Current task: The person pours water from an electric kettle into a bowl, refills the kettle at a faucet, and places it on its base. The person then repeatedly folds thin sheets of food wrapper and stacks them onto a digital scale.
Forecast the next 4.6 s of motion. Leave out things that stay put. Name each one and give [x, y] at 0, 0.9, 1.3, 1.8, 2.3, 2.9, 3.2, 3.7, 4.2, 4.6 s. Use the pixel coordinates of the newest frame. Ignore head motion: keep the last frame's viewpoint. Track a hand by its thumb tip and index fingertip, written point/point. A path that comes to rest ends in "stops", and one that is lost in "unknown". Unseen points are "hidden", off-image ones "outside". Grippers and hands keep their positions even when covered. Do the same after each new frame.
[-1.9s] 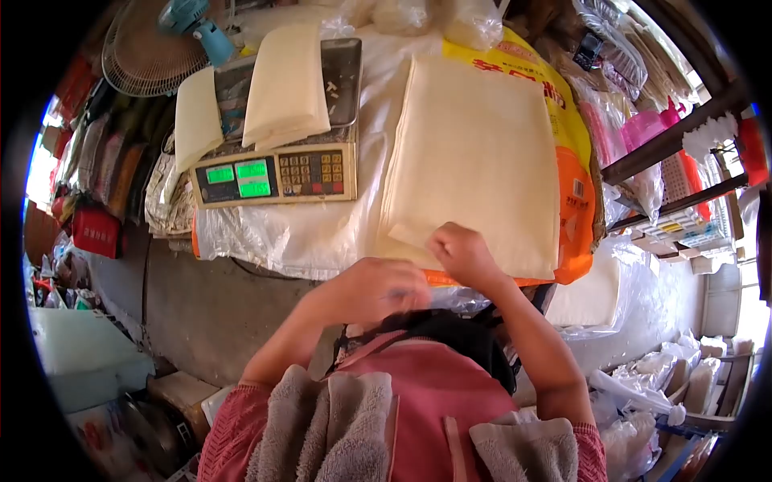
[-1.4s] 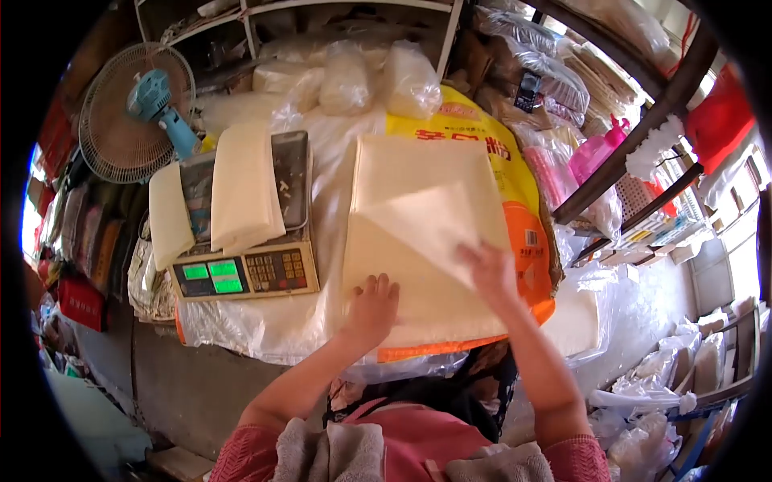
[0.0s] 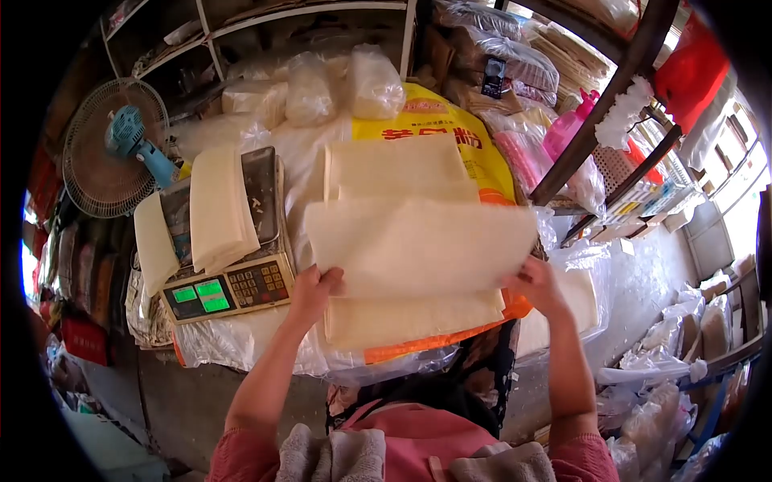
thin cream food wrapper sheet: [420, 245] [413, 231] [401, 260] [404, 249] [409, 249] [413, 237] [388, 250] [217, 206] [213, 199] [213, 199]
thin cream food wrapper sheet: [410, 316] [410, 316] [410, 316] [410, 316] [410, 316] [410, 316] [410, 316] [410, 316] [410, 316] [385, 246]
left hand: [339, 273]/[336, 270] [353, 289]/[351, 276] [346, 293]/[333, 265] [384, 298]/[375, 263] [365, 252]/[353, 236] [382, 259]/[371, 237] [381, 291]/[366, 257] [199, 224]/[190, 199] [235, 275]/[206, 252] [304, 318]/[288, 295]
right hand: [507, 277]/[504, 262] [413, 275]/[405, 245] [450, 308]/[439, 296] [446, 280]/[462, 247] [458, 260]/[469, 254] [449, 249]/[465, 225] [409, 268]/[410, 248] [410, 281]/[405, 272] [370, 334]/[370, 332] [345, 334]/[348, 334]

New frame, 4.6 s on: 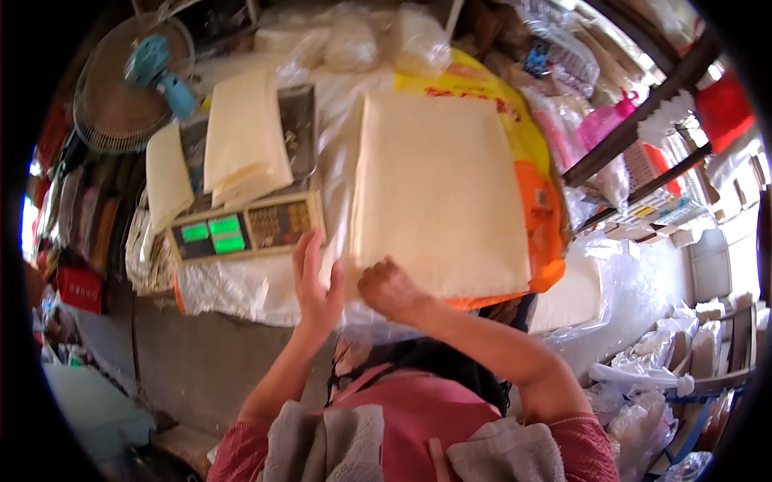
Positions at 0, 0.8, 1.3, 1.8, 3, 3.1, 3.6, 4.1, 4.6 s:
thin cream food wrapper sheet: [440, 193] [514, 71] [471, 185] [473, 183] [484, 194] [495, 186] [441, 214] [440, 210] [442, 207]
left hand: [335, 263]/[322, 235] [411, 262]/[394, 221] [405, 255]/[394, 219] [377, 260]/[381, 253] [388, 230]/[394, 214] [386, 214]/[378, 185] [391, 248]/[384, 216] [385, 242]/[379, 218] [418, 208]/[403, 177]
right hand: [371, 287]/[374, 287] [570, 72]/[561, 65] [461, 298]/[441, 277] [546, 301]/[544, 282] [445, 233]/[436, 202] [453, 231]/[439, 203] [485, 248]/[490, 243] [483, 263]/[483, 228] [476, 211]/[485, 184]

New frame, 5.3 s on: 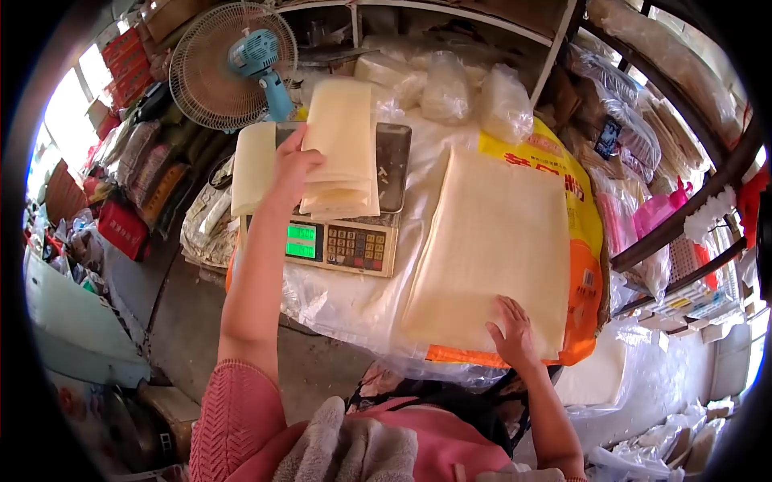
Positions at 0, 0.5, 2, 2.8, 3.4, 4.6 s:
thin cream food wrapper sheet: [495, 247] [495, 247] [498, 255] [511, 238] [532, 257] [504, 265]
left hand: [324, 159]/[313, 126] [342, 180]/[326, 114] [398, 290]/[396, 264] [470, 325]/[468, 281] [463, 292]/[465, 270] [461, 300]/[466, 272]
right hand: [492, 325]/[500, 300] [515, 306]/[518, 287] [432, 333]/[436, 332] [503, 305]/[498, 286] [518, 334]/[508, 308] [532, 297]/[541, 275]

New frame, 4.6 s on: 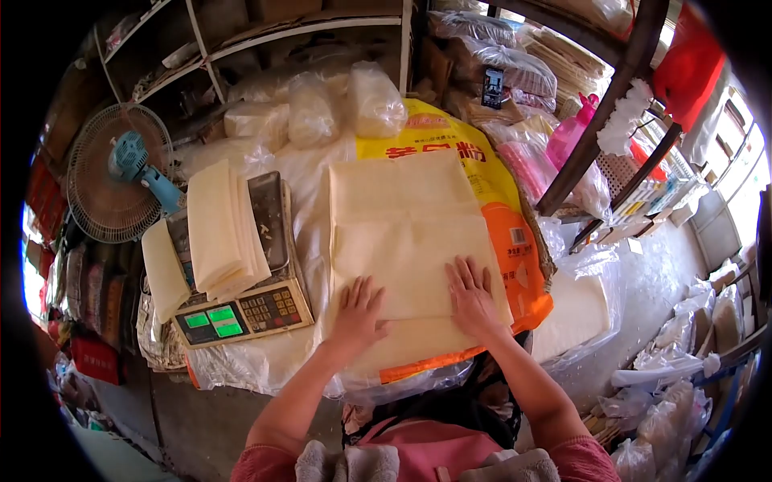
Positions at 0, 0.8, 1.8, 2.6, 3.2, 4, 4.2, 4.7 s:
thin cream food wrapper sheet: [413, 268] [405, 290] [414, 267] [372, 263] [209, 215] [215, 221] stops
thin cream food wrapper sheet: [401, 187] [401, 187] [401, 187] [401, 187] [401, 187] [400, 258] [403, 258] [400, 217]
left hand: [385, 318]/[378, 290] [361, 338]/[357, 323] [384, 270]/[366, 245] [355, 311]/[330, 270] [193, 245]/[182, 218] [331, 350]/[340, 341] [368, 358]/[370, 339] [390, 310]/[381, 278]
right hand: [456, 285]/[457, 261] [461, 343]/[457, 322] [460, 266]/[472, 256] [397, 291]/[399, 263] [426, 306]/[422, 290] [389, 324]/[386, 322] [398, 327]/[392, 309] [426, 232]/[434, 231]

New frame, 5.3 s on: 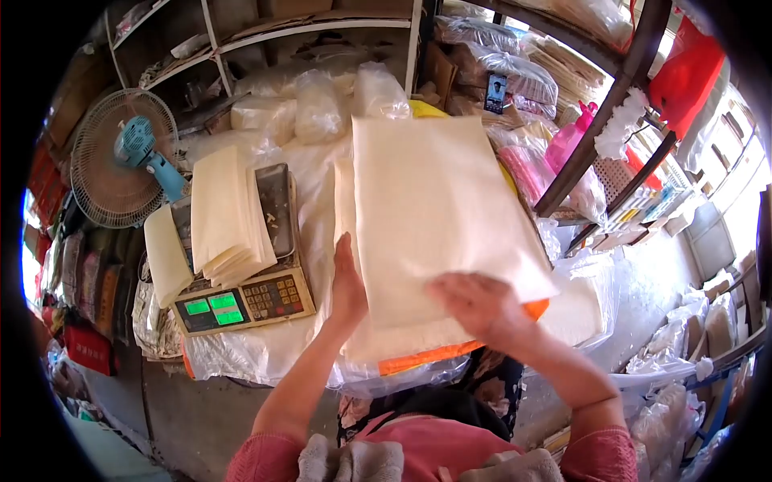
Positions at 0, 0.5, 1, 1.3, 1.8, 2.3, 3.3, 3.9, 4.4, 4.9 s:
thin cream food wrapper sheet: [440, 217] [427, 266] [412, 248] [408, 248] [396, 261] [412, 263] [409, 254] [206, 187] [223, 204] [219, 206]
left hand: [387, 273]/[377, 248] [344, 284]/[343, 284] [392, 294]/[377, 263] [368, 294]/[367, 268] [347, 283]/[317, 251] [389, 307]/[377, 271] [394, 261]/[369, 234] [199, 221]/[182, 191] [225, 210]/[214, 187] [299, 283]/[296, 261]
right hand: [458, 303]/[435, 284] [520, 289]/[512, 277] [474, 248]/[487, 227] [446, 269]/[448, 246] [455, 300]/[434, 285] [455, 287]/[468, 265] [441, 270]/[450, 243] [431, 317]/[433, 287] [413, 327]/[407, 315] [379, 346]/[380, 341]

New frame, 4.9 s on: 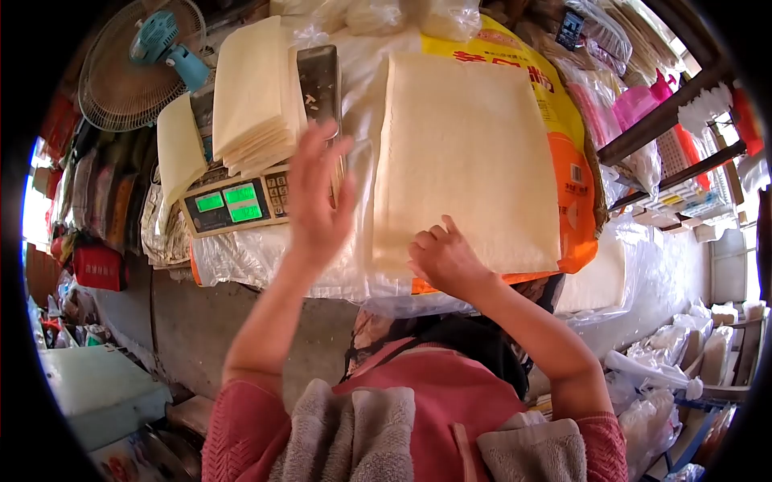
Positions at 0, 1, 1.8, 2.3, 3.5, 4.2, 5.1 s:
thin cream food wrapper sheet: [466, 163] [483, 110] [505, 147] [487, 163] [500, 148] [475, 171] [481, 165]
left hand: [343, 169]/[343, 140] [446, 225]/[444, 186] [424, 182]/[429, 153] [399, 236]/[398, 231] [408, 184]/[407, 153] [417, 210]/[404, 179] [432, 149]/[416, 136]
right hand: [419, 261]/[422, 256] [524, 153]/[525, 146] [511, 254]/[497, 230] [581, 294]/[576, 272] [475, 193]/[466, 157] [520, 213]/[527, 208] [530, 171]/[539, 185]

